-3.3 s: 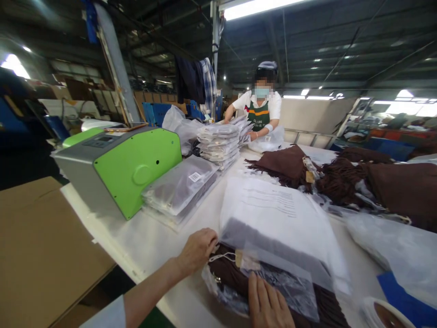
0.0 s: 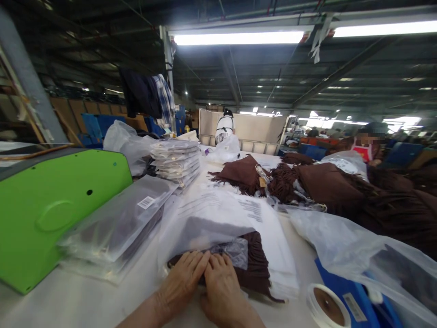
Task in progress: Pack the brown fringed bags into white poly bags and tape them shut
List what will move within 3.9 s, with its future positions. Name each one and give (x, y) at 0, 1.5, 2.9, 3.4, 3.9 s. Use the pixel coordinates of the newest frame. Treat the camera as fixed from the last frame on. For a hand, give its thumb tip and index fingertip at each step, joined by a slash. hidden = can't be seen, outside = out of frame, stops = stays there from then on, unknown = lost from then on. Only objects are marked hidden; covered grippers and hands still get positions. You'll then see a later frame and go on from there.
brown fringed bag: (222, 255) (226, 254) (228, 242) (231, 240) (233, 238)
translucent white poly bag: (222, 226) (223, 225) (231, 227) (233, 219) (234, 226)
left hand: (194, 272)/(210, 256) (190, 265)/(209, 247) (213, 250)/(218, 240) unknown
right hand: (203, 281)/(202, 259) (261, 237)/(261, 239) (274, 270)/(270, 266) (194, 237)/(184, 227) (185, 249)/(179, 248)

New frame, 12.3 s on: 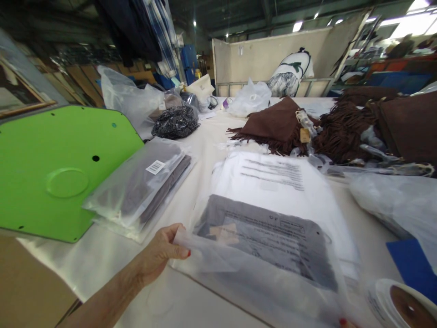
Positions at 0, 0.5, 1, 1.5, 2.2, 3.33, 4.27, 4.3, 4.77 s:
brown fringed bag: (263, 241) (263, 243) (259, 244) (259, 247) (261, 254) (250, 249) stops
translucent white poly bag: (259, 260) (257, 261) (256, 259) (257, 264) (247, 260) (239, 254) (242, 258) (242, 256) (244, 262)
left hand: (190, 255)/(182, 245) (185, 233)/(185, 240) (191, 229)/(187, 235) (235, 261)/(242, 263) (275, 262)/(264, 252) (272, 267)/(297, 274) (269, 262)/(291, 267) (269, 263)/(292, 268) (274, 269)/(295, 271)

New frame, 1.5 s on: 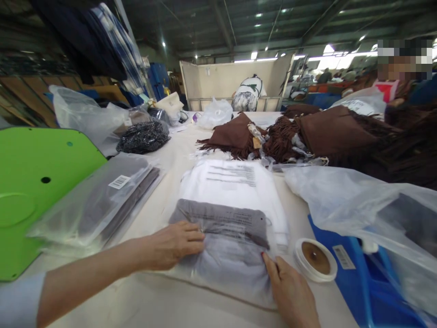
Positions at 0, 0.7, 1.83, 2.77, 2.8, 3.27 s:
translucent white poly bag: (218, 251) (210, 249) (202, 245) (205, 248) (205, 246) (208, 252)
left hand: (198, 251)/(205, 251) (230, 244)/(223, 239) (229, 250)/(247, 250) (227, 247)/(244, 247) (227, 247)/(244, 247) (231, 251)/(245, 248)
right hand: (267, 258)/(268, 275) (280, 269)/(288, 279) outside outside outside unknown

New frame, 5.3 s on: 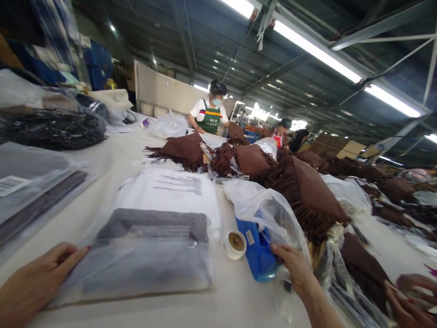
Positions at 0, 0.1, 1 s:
piece of clear tape: (273, 252) (282, 259) hidden
right hand: (274, 242)/(271, 251) (285, 256)/(282, 262) unknown

